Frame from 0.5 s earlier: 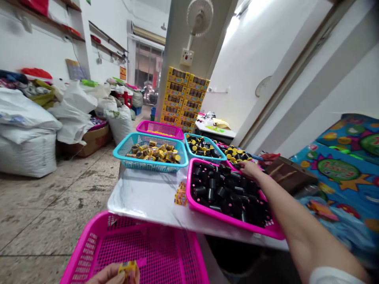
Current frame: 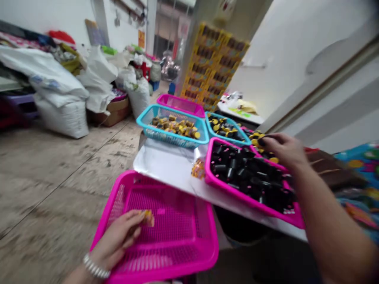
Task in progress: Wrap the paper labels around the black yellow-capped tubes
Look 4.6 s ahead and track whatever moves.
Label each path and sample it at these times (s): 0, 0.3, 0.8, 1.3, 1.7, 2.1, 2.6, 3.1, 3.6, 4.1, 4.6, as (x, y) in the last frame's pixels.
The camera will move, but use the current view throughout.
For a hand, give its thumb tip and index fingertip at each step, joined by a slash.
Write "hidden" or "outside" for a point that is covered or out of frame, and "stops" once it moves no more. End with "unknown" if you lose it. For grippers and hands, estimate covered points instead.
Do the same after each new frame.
yellow printed label: hidden (147, 219) (148, 217) (146, 217) (146, 214) (146, 216) (146, 217) (147, 215) (140, 224) (146, 225) (146, 225)
black yellow-capped tube: (268, 144) (175, 222) (158, 217) (158, 216) (154, 217) (157, 215) (156, 217) (158, 215) (151, 223) (148, 225) (148, 225)
right hand: (262, 140)/(261, 140) (178, 208)/(167, 209) (156, 221)/(149, 211) (155, 218)/(152, 215) (156, 220)/(152, 204) (155, 218)/(152, 207) (154, 223)/(153, 205) (155, 218)/(152, 212) (153, 228)/(149, 212) (156, 230)/(151, 218) (154, 229)/(152, 219)

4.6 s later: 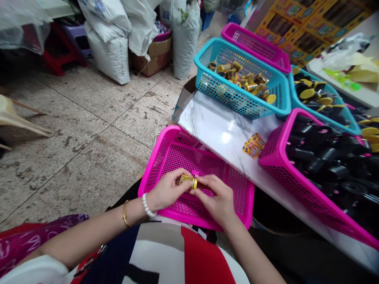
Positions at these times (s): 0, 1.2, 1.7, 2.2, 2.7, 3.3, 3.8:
left hand: (194, 181)/(194, 180) (194, 178)/(190, 183) (194, 184)/(195, 173) (193, 177)/(190, 184) (192, 176)/(190, 186) (194, 175)/(190, 188) (194, 178)/(196, 188)
right hand: (194, 188)/(194, 179) (194, 190)/(195, 180) (194, 180)/(194, 179) (197, 189)/(198, 185) (196, 187)/(197, 181) (195, 189)/(193, 188) (196, 198)/(188, 193)

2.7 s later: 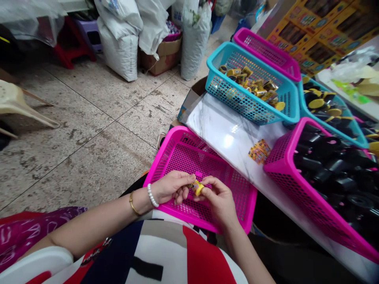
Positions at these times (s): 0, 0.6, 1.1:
right hand: (201, 188)/(202, 182) (200, 189)/(199, 189) (200, 198)/(193, 193)

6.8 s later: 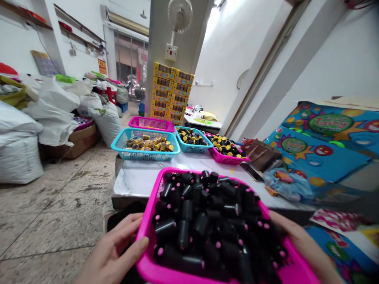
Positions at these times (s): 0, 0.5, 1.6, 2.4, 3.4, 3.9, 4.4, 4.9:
pink basket of black tubes: (213, 230) (150, 258) (146, 260) (145, 254) stops
yellow printed label: hidden hidden (176, 172) (176, 172) (182, 172) (151, 221) (144, 247) (144, 242)
left hand: (149, 235)/(160, 215) outside/(84, 273) outside/(65, 276) (156, 234)/(158, 215) (145, 204)/(148, 204) (151, 217)/(152, 221) (140, 243)/(144, 236) (140, 236)/(141, 242)
right hand: (265, 213)/(255, 204) (202, 237)/(196, 230) (194, 211)/(193, 201) (180, 201)/(174, 197) (185, 173)/(186, 174) (158, 220)/(156, 199) (145, 246)/(144, 245) (148, 241)/(144, 250)

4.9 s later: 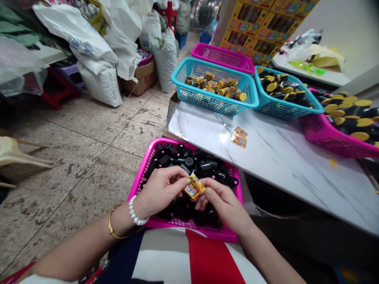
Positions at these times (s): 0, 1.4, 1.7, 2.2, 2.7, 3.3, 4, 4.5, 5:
pink basket of black tubes: (187, 192) (187, 192) (187, 192) (187, 192) (185, 190) (226, 208) (248, 210) (251, 202) (252, 205)
yellow printed label: (195, 187) (193, 187) (189, 185) (186, 197) (147, 166) (203, 191) (233, 201) (245, 199) (243, 199)
left hand: (192, 181)/(191, 185) (179, 181)/(184, 187) (186, 189)/(185, 189) (181, 196)/(182, 199) (145, 164)/(144, 165) (203, 187)/(198, 192) (234, 195)/(225, 202) (249, 199)/(239, 202) (249, 198)/(239, 199)
right hand: (200, 189)/(193, 193) (199, 178)/(199, 194) (193, 179)/(194, 191) (194, 198)/(192, 202) (233, 198)/(229, 193) (286, 219)/(274, 212) (311, 234)/(295, 225) (312, 205)/(307, 204) (311, 203)/(307, 199)

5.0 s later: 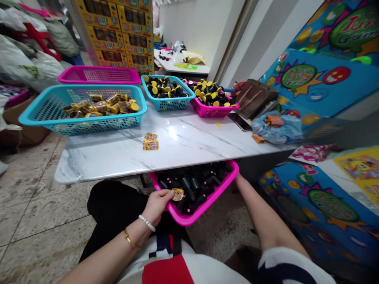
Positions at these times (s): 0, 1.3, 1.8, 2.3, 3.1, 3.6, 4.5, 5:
pink basket of black tubes: (194, 188) (223, 176) (195, 185) (200, 182) (200, 182) (200, 182) hidden hidden
yellow printed label: (177, 194) (206, 177) (192, 184) (169, 196) (112, 207) (114, 209) (127, 144) (126, 143)
left hand: (178, 191)/(177, 195) (202, 169)/(203, 173) unknown
right hand: (223, 158)/(222, 156) (206, 196)/(203, 192) (201, 186)/(201, 191) (190, 186)/(181, 186) (118, 205)/(119, 207) (121, 206)/(124, 213) (181, 92)/(179, 99) (180, 96)/(179, 99)

